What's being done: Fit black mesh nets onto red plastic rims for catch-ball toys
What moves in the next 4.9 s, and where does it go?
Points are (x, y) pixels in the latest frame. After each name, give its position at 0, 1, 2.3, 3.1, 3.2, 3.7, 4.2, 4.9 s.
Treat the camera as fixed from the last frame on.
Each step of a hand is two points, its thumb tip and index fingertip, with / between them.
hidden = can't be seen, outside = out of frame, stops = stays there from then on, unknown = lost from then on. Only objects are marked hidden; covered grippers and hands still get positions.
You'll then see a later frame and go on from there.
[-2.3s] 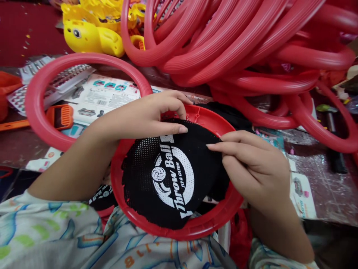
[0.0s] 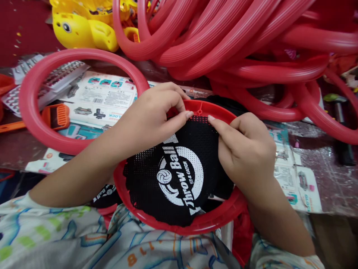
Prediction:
red plastic rim with pegs: (182, 167) (182, 168) (183, 167) (179, 166) (189, 170) (193, 174) (189, 171) (188, 167)
black mesh net with white logo: (175, 170) (177, 171) (179, 172) (172, 172) (179, 175) (184, 180) (183, 178) (180, 176)
left hand: (188, 111)/(181, 118) (192, 128)/(207, 120) (193, 131)/(206, 121) (167, 120)/(166, 88) (166, 121)/(154, 112) (201, 124)/(206, 104) (196, 119)/(197, 121) (197, 116)/(191, 121)
right hand: (219, 126)/(207, 117) (218, 127)/(216, 111) (228, 122)/(223, 108) (198, 155)/(198, 151) (200, 157)/(201, 160) (204, 155)/(192, 150) (216, 150)/(210, 138) (221, 153)/(198, 146)

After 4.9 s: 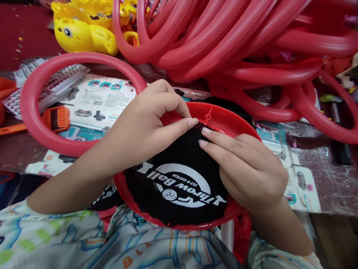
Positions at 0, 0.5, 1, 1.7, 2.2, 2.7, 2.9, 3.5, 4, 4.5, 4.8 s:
red plastic rim with pegs: (186, 167) (186, 168) (185, 169) (183, 170) (186, 172) (175, 172) (174, 172) (166, 168) (169, 170) (173, 166) (171, 164)
black mesh net with white logo: (179, 176) (179, 175) (180, 176) (180, 177) (180, 179) (172, 182) (170, 184) (165, 178) (168, 178) (172, 174) (171, 172)
left hand: (195, 117)/(189, 121) (193, 116)/(186, 121) (193, 119)/(186, 124) (190, 121)/(186, 122) (214, 132)/(213, 118) (200, 123)/(203, 109) (187, 121)/(185, 104) (165, 119)/(162, 103) (175, 117)/(183, 106) (174, 117)/(175, 122) (175, 123)/(172, 124)
right hand: (218, 153)/(196, 146) (221, 146)/(201, 135) (232, 133)/(215, 125) (226, 134)/(221, 114) (219, 135)/(215, 116) (202, 157)/(185, 139) (195, 166)/(172, 149) (196, 165)/(198, 145) (203, 137)/(194, 128) (205, 138)/(193, 135) (206, 136)/(194, 130)

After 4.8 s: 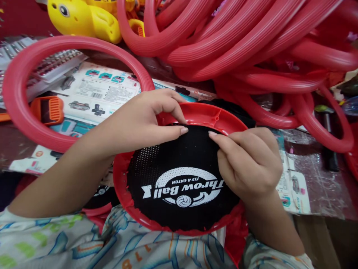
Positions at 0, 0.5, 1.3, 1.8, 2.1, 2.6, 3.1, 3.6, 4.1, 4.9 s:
red plastic rim with pegs: (182, 169) (182, 170) (181, 170) (181, 170) (181, 170) (183, 170) (183, 170) (186, 167) (185, 173) (190, 176)
black mesh net with white logo: (182, 178) (182, 176) (182, 176) (182, 176) (183, 176) (184, 176) (186, 176) (187, 174) (186, 176) (190, 177)
left hand: (187, 127)/(183, 127) (183, 115)/(181, 120) (182, 119)/(179, 124) (180, 120)/(178, 124) (190, 128)/(202, 116) (191, 134)/(201, 122) (189, 134)/(201, 124) (183, 129)/(197, 120) (178, 125)/(177, 98) (209, 119)/(201, 122)
right hand: (218, 141)/(208, 135) (217, 133)/(209, 124) (220, 133)/(211, 122) (219, 126)/(209, 118) (217, 126)/(206, 117) (222, 126)/(219, 109) (229, 123)/(222, 109) (243, 128)/(240, 129) (218, 144)/(221, 141) (226, 130)/(222, 137)

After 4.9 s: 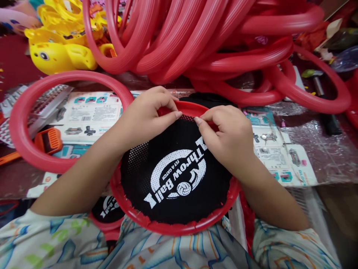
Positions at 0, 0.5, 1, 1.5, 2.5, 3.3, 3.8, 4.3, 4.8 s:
red plastic rim with pegs: (176, 168) (176, 166) (174, 167) (175, 167) (172, 160) (176, 160) (176, 161) (178, 164) (179, 165)
black mesh net with white logo: (176, 170) (176, 170) (175, 169) (175, 170) (172, 164) (176, 164) (177, 165) (178, 167) (179, 167)
left hand: (180, 112)/(176, 117) (177, 111)/(173, 118) (175, 110)/(171, 116) (176, 113)/(173, 119) (164, 106)/(160, 112) (169, 108)/(163, 114) (170, 109)/(164, 114) (171, 112)/(165, 116) (173, 113)/(166, 117)
right hand: (199, 118)/(200, 125) (202, 114)/(205, 125) (201, 113)/(203, 124) (204, 112)/(205, 122) (205, 126)/(206, 127) (210, 115)/(214, 123) (213, 113)/(217, 122) (214, 119)/(214, 127) (216, 119)/(218, 128)

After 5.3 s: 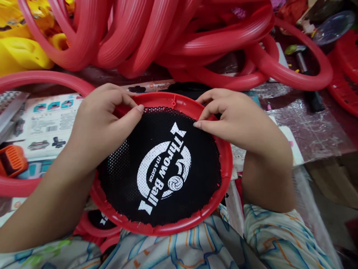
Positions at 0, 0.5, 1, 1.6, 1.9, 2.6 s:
red plastic rim with pegs: (161, 164) (162, 164) (161, 164) (164, 162) (162, 169) (172, 168)
black mesh net with white logo: (160, 167) (161, 167) (160, 167) (163, 165) (161, 169) (169, 166)
left hand: (141, 105)/(137, 112) (140, 104)/(136, 112) (143, 105)/(138, 113) (147, 112)/(147, 106) (195, 189)/(195, 146) (194, 184)/(196, 143)
right hand: (196, 122)/(201, 128) (203, 115)/(207, 123) (206, 117)/(205, 123) (200, 93)/(204, 103) (203, 78)/(207, 95) (194, 85)/(200, 96)

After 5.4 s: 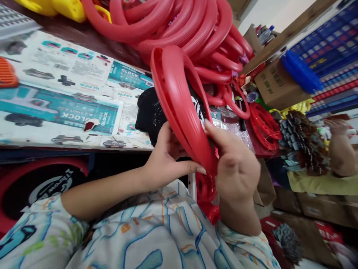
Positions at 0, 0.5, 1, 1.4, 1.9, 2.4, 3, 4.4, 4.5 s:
red plastic rim with pegs: (178, 116) (181, 102) (192, 98) (198, 94) (208, 92) (207, 90) (199, 98) (218, 96) (218, 95)
black mesh net with white logo: (196, 108) (191, 102) (200, 97) (207, 93) (216, 90) (214, 75) (215, 93) hidden hidden
ribbed red plastic ring: (189, 111) (204, 100) (220, 89) (246, 75) (235, 76) (220, 90) (196, 100) (217, 92) (218, 91)
left hand: (208, 167)/(189, 123) (207, 157)/(194, 110) (215, 167)/(216, 109) (217, 176)/(224, 110) (222, 172)/(232, 120) (217, 170)/(229, 113) (210, 149)/(210, 108) (232, 159)/(237, 115) (231, 162)/(237, 115)

